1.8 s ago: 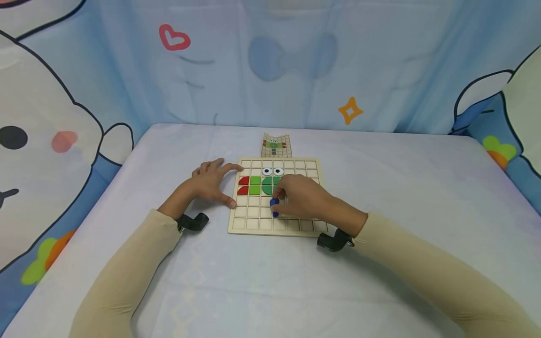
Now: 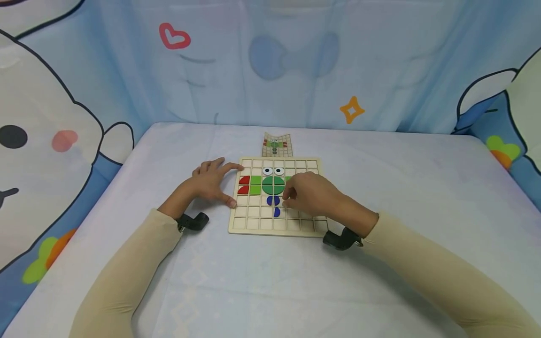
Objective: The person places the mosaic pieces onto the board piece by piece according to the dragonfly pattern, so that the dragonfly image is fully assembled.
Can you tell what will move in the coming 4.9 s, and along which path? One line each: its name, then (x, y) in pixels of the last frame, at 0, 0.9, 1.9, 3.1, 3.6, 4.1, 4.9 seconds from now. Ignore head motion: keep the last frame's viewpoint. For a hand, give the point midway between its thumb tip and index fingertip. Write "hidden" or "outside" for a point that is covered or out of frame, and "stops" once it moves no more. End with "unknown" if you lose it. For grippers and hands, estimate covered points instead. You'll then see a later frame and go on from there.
blue semicircle mosaic piece: (351, 230) (351, 230) (351, 227) (355, 223) (355, 224) (342, 219) (273, 212)
right hand: (298, 203) (306, 209) (363, 228) (370, 226) (369, 226) (355, 222) (288, 213)

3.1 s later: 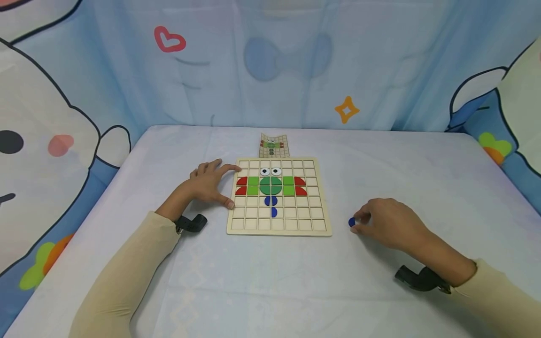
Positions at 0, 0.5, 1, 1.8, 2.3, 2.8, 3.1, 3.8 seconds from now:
blue semicircle mosaic piece: (352, 222) (351, 222) (339, 218) (271, 212) stops
right hand: (367, 224) (366, 224) (352, 221) (286, 213) (281, 211) (281, 212) (282, 212) (306, 209)

